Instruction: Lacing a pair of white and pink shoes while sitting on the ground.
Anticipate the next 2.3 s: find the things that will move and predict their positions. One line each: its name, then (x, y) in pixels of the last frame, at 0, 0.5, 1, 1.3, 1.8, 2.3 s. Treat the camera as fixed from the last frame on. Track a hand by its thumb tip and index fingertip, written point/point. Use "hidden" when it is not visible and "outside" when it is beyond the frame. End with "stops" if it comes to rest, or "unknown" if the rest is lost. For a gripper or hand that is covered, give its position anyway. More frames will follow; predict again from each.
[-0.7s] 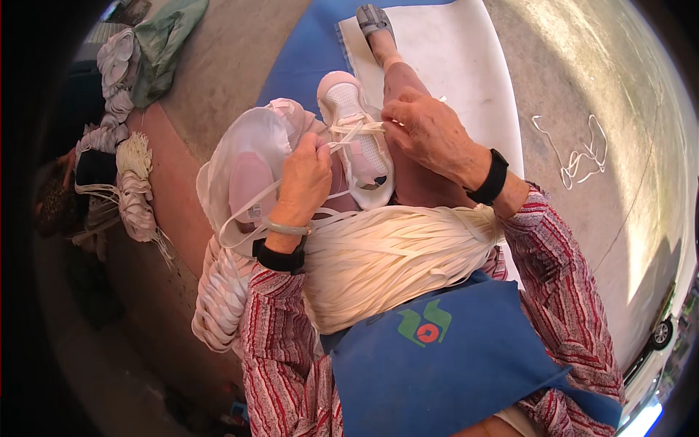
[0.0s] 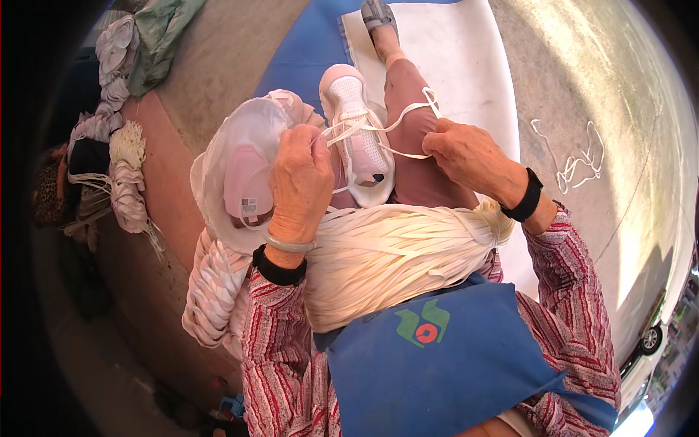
white shoelace: (360, 127) (359, 129) (358, 121) (355, 121) (354, 122) (344, 116)
right hand: (438, 152)/(437, 155) (400, 142)/(398, 142) (394, 122)/(399, 123) (389, 120)/(394, 122) (390, 122)/(389, 122) (375, 118)/(382, 120)

